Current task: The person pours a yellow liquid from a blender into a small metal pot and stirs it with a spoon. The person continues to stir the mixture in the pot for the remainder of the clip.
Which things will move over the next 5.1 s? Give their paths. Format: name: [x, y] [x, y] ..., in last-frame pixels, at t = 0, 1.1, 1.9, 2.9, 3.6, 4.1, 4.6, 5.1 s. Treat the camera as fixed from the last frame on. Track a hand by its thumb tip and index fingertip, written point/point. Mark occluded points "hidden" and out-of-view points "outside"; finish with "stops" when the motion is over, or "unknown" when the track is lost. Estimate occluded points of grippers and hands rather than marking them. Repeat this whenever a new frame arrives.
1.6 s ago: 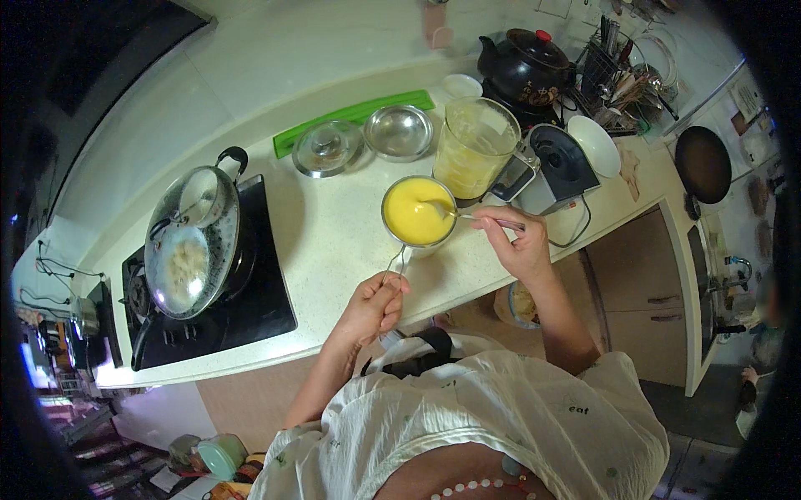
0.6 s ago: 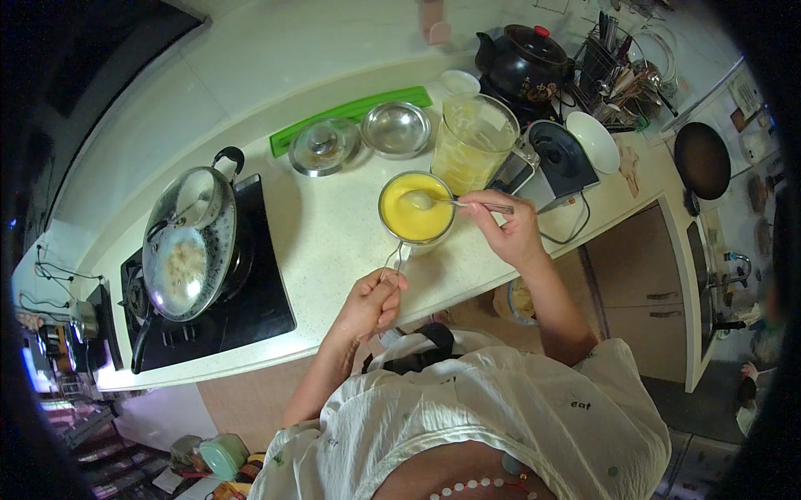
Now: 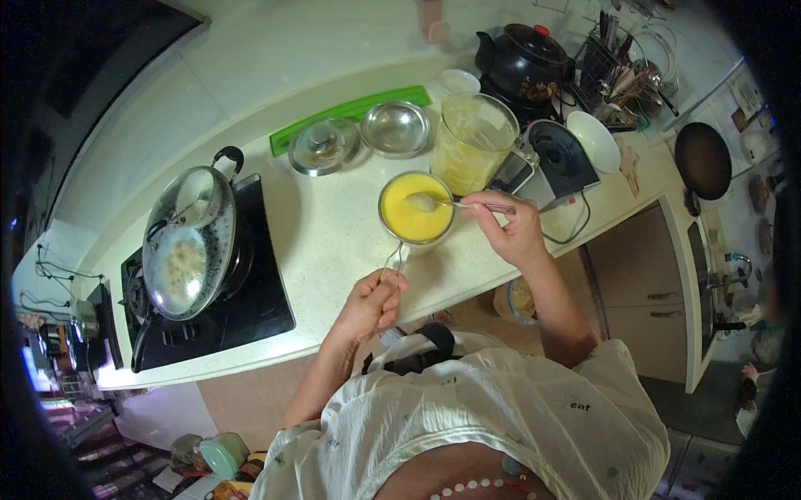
right hand: [477, 209]/[470, 204] [473, 207]/[468, 203] [475, 204]/[469, 199] [475, 203]/[469, 200] [471, 207]/[465, 203] [493, 212]/[485, 207] [476, 212]/[469, 209] [477, 213]/[470, 211]

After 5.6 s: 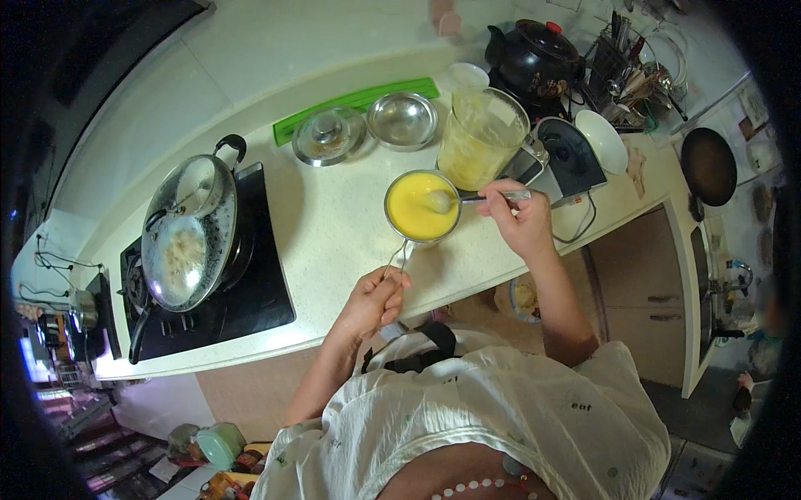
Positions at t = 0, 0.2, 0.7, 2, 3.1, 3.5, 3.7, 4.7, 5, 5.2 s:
metal spoon: [476, 199] [465, 194] [468, 197] [467, 185] [464, 193] [475, 187] [465, 190] [475, 192] [478, 193] [466, 187]
right hand: [488, 196]/[483, 197] [482, 192]/[476, 194] [481, 185]/[475, 189] [481, 178]/[476, 183] [478, 180]/[472, 184] [486, 179]/[482, 184] [481, 180]/[476, 185] [486, 184]/[482, 190] [487, 184]/[484, 189] [482, 183]/[478, 188]

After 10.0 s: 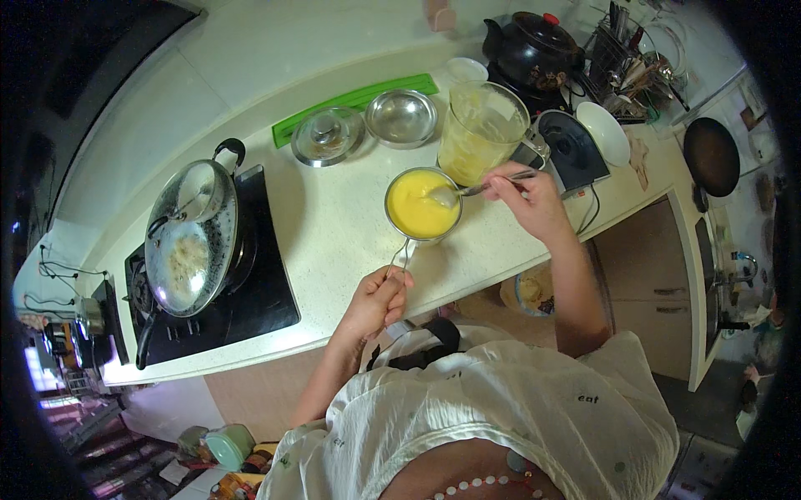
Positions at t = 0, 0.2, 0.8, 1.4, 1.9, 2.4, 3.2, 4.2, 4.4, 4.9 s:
metal spoon: [478, 187] [461, 188] [467, 198] [465, 225] [460, 207] [480, 206] [477, 187] [472, 193] [464, 179] [469, 196]
right hand: [495, 183]/[486, 184] [483, 186]/[475, 186] [490, 201]/[482, 195] [487, 232]/[482, 225] [484, 214]/[476, 208] [496, 205]/[489, 202] [489, 182]/[483, 183] [488, 185]/[480, 187] [485, 177]/[476, 178] [491, 181]/[483, 183]

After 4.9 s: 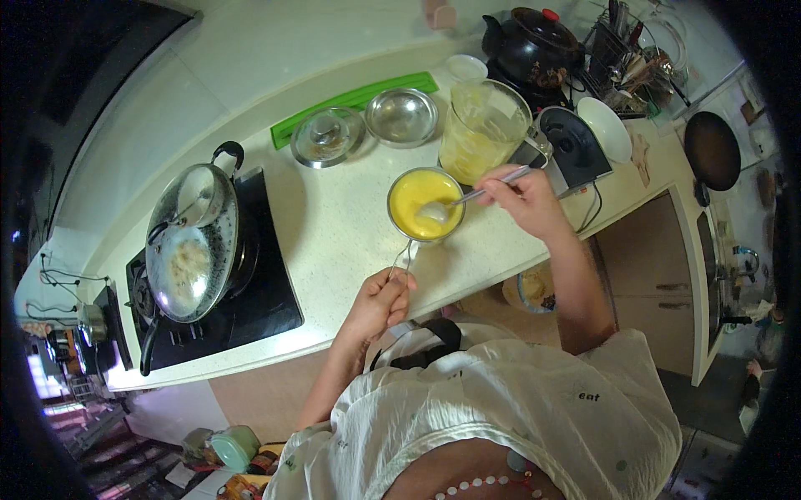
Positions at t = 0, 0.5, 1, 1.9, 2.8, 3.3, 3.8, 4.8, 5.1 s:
metal spoon: [471, 195] [483, 187] [463, 182] [463, 187] [462, 185] [477, 185] [469, 174] [482, 189] [482, 189]
right hand: [493, 180]/[484, 182] [495, 180]/[488, 180] [484, 178]/[477, 182] [485, 178]/[478, 182] [481, 176]/[475, 180] [482, 175]/[477, 180] [479, 170]/[474, 175] [493, 175]/[488, 178] [493, 177]/[487, 180]

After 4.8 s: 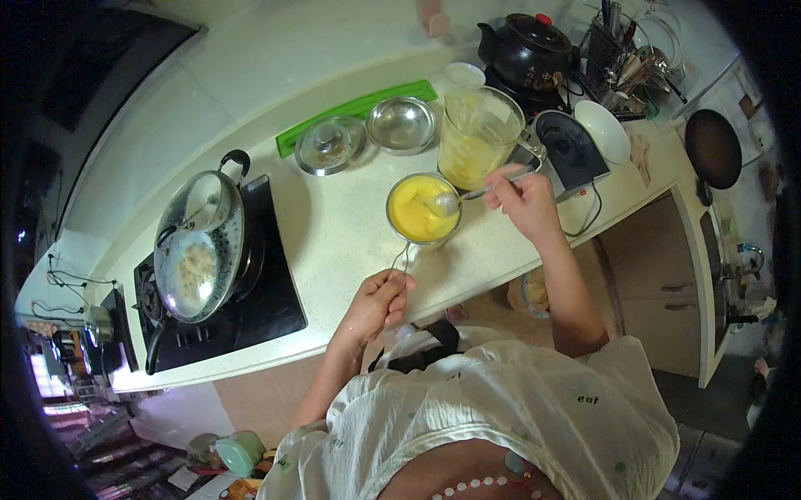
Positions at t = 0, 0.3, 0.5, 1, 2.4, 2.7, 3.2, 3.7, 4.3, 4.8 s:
metal spoon: [479, 191] [479, 191] [459, 197] [478, 195] [478, 199] [471, 194] [470, 191] [465, 226] [457, 199] [472, 206]
right hand: [489, 177]/[485, 181] [490, 179]/[484, 182] [479, 185]/[472, 186] [491, 184]/[484, 187] [494, 210]/[488, 202] [489, 202]/[480, 193] [496, 200]/[485, 194] [486, 234]/[479, 224] [478, 216]/[471, 208] [486, 200]/[478, 200]

